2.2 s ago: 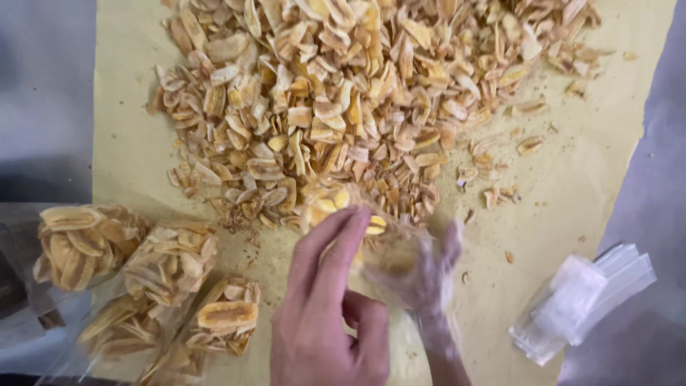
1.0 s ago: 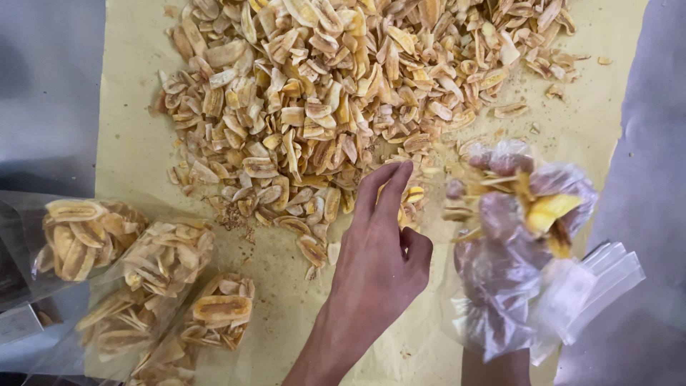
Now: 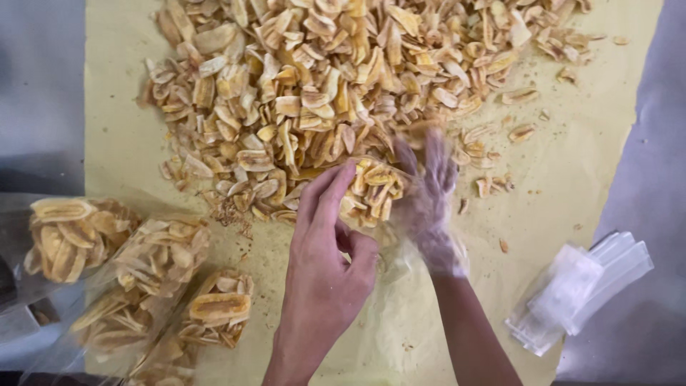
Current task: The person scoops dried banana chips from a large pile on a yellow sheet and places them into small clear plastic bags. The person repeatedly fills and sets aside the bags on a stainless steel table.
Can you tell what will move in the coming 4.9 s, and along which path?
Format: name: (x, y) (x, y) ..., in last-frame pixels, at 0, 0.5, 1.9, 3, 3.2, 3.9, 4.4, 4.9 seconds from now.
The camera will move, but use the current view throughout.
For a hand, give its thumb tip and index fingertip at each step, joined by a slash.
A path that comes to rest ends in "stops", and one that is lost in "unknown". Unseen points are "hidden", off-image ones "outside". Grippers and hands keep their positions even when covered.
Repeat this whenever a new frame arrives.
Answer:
clear plastic bag of banana chips: (372, 193) (389, 200) (274, 307) (198, 272) outside hidden hidden hidden
handful of banana chips: (423, 139) (464, 174) hidden hidden hidden hidden hidden hidden
left hand: (361, 240)/(349, 165) (388, 239)/(374, 168) (270, 377)/(231, 303) (211, 313)/(195, 315) (51, 249)/(33, 254) unknown
right hand: (376, 198)/(404, 154) (454, 169)/(464, 165) (421, 238)/(427, 209) (433, 273)/(441, 258) (434, 277)/(451, 253) (510, 309)/(537, 303) (524, 321)/(563, 314) (571, 360)/(568, 354)

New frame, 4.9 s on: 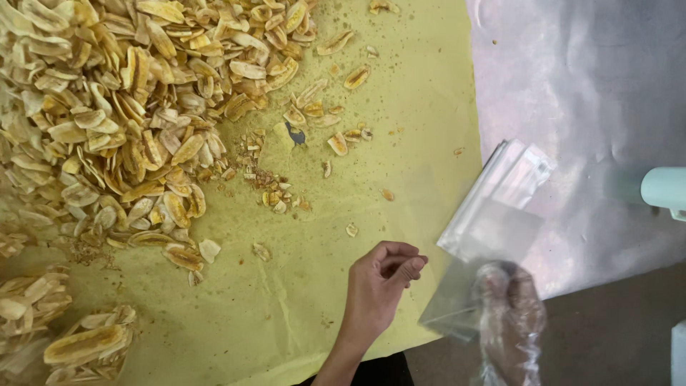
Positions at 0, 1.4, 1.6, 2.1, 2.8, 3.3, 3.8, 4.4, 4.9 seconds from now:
clear plastic bag: (482, 270) (431, 283) (440, 283) (432, 275) (408, 301) (435, 296) (390, 282) (390, 269) (396, 258)
left hand: (427, 262)/(419, 255) (405, 291)/(407, 282) (403, 300)/(405, 298) (393, 287)/(403, 283) (387, 272)/(380, 265) (394, 288)/(394, 269) (334, 281)/(341, 253) (410, 334)/(401, 333) (414, 333)/(413, 340)
right hand: (491, 268)/(494, 264) (434, 301)/(434, 294) (433, 304)/(423, 302) (436, 291)/(429, 291) (436, 329)/(409, 310) (403, 292)/(408, 273) (409, 288)/(411, 270) (394, 284)/(395, 255) (373, 248)/(383, 213)

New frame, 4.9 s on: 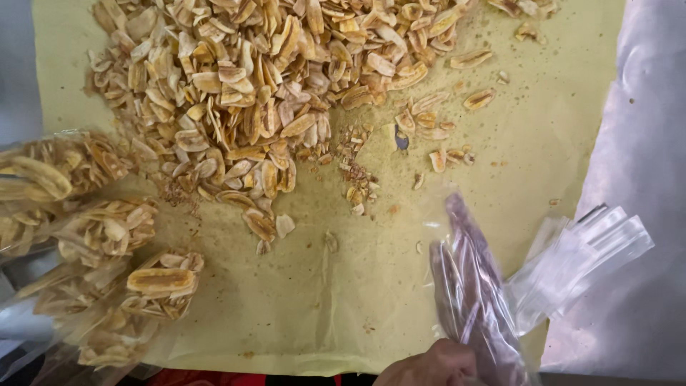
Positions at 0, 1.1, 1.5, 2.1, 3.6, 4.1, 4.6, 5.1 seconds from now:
clear plastic bag: (466, 284) (309, 226) (286, 199) (267, 148) (301, 132) (229, 239) (242, 211) (269, 162)
handful of banana chips: hidden outside (331, 9) (315, 25) (261, 100) hidden hidden hidden
handful of banana chips: hidden hidden hidden hidden hidden (277, 131) (313, 101) (378, 74)
left hand: (464, 362)/(462, 368) (310, 274)/(301, 253) (263, 236)/(272, 212) (241, 159)/(242, 113) (292, 169)/(271, 81) (247, 286)/(241, 252) (244, 279)/(240, 199) (267, 198)/(256, 114)
right hand: (447, 268)/(463, 237) (355, 26)/outside (294, 28)/outside (295, 44)/(343, 21) (273, 186)/(269, 99) (224, 182)/(254, 109) (300, 110)/(297, 62) (353, 84)/(367, 62)

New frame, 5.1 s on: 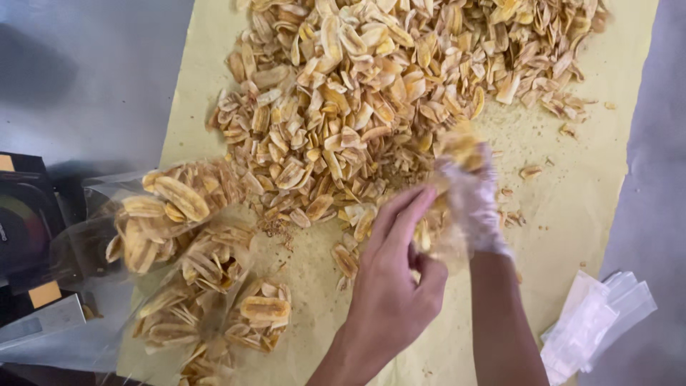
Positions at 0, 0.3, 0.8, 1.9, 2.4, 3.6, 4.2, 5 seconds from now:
clear plastic bag: (434, 231) (445, 197) (445, 204) (429, 365) (431, 352) outside outside outside
handful of banana chips: (461, 148) (596, 164) (467, 184) hidden hidden hidden hidden hidden
left hand: (426, 261)/(426, 189) (439, 234)/(437, 162) (431, 227)/(424, 152) outside/(398, 342) (416, 373)/(397, 325) outside outside outside
right hand: (444, 155)/(456, 138) (571, 179)/(614, 148) (481, 198)/(523, 169) (381, 221)/(419, 176) (432, 198)/(432, 187) (580, 378)/(568, 343) (479, 352)/(485, 330) (461, 358)/(468, 335)

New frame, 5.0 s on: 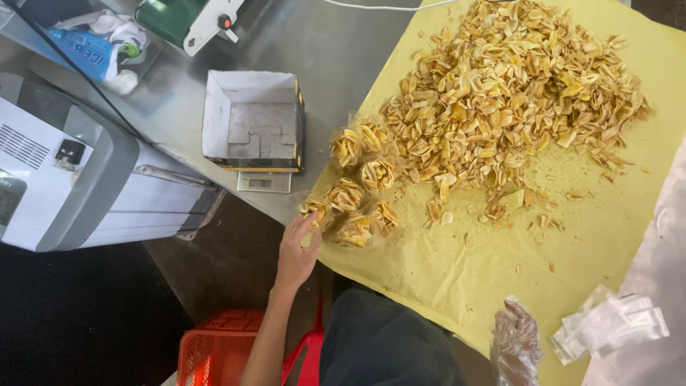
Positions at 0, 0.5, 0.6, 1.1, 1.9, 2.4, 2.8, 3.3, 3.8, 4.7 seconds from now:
clear plastic bag: (314, 213) (350, 218) stops
clear plastic bag: hidden hidden hidden (581, 313) (645, 350) (634, 380) (638, 381) (615, 377) (612, 367) (591, 376)
left hand: (317, 234)/(314, 214) (314, 230)/(306, 219) (370, 237)/(364, 229) (583, 312)/(565, 298) (626, 346)/(618, 331) (663, 347)/(660, 353) (622, 345)/(622, 342) (621, 348)/(616, 340) (635, 349)/(631, 333) (640, 312)/(626, 299)
right hand: (502, 318)/(511, 307) (524, 336)/(536, 332) (527, 338)/(538, 334) outside (661, 376)/(657, 368) (658, 380)/(651, 377) (633, 378)/(631, 376) (627, 366)/(639, 366) (667, 380)/(645, 367) (598, 361)/(613, 351)

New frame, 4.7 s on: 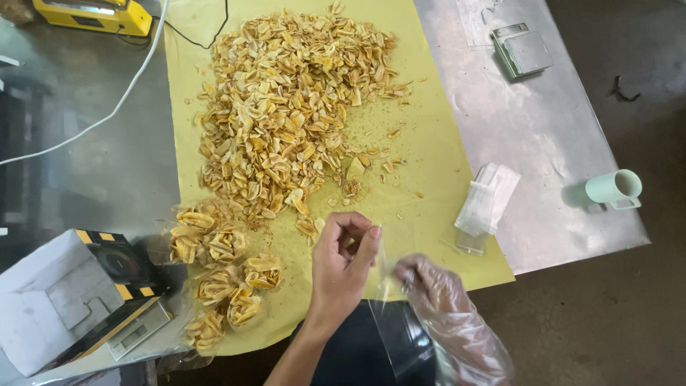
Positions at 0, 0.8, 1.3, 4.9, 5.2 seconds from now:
clear plastic bag: (399, 300) (423, 287) (409, 255) hidden (331, 255)
left hand: (380, 236)/(373, 232) (398, 271)/(393, 258) (363, 246)/(368, 219) unknown
right hand: (405, 280)/(404, 266) (409, 271)/(408, 261) (408, 253)/(408, 247) (242, 245)/(230, 235) (296, 222)/(280, 212)

